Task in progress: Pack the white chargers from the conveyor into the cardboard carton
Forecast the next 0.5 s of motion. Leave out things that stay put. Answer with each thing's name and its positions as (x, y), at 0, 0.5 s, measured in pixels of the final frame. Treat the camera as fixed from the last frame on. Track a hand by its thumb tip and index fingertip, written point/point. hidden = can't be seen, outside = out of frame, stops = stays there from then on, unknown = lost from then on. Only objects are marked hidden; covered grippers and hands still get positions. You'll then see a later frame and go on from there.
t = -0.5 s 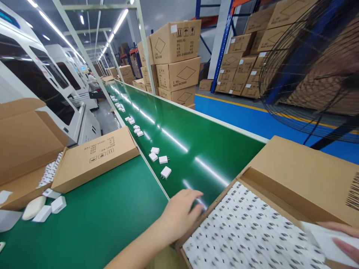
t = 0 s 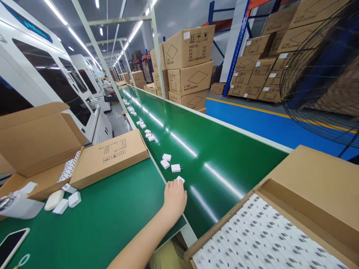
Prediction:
left hand: (184, 190)/(182, 183) (170, 172)/(170, 167)

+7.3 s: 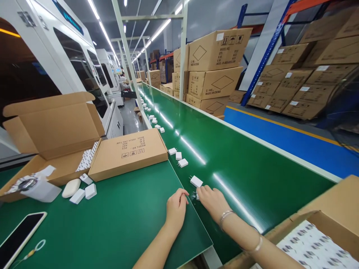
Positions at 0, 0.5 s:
white charger: (197, 196) (197, 188)
right hand: (201, 197)/(201, 195) (195, 184)/(197, 181)

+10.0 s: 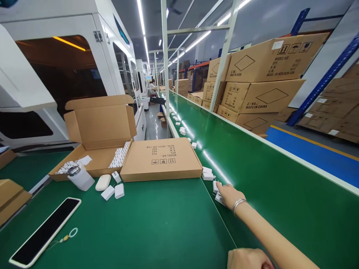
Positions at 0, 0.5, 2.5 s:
bunch of white chargers: (220, 198) (246, 215) hidden
left hand: (263, 266)/outside (260, 258)/outside (251, 228)/(236, 212)
right hand: (217, 194)/(217, 188) (239, 213)/(235, 204) unknown

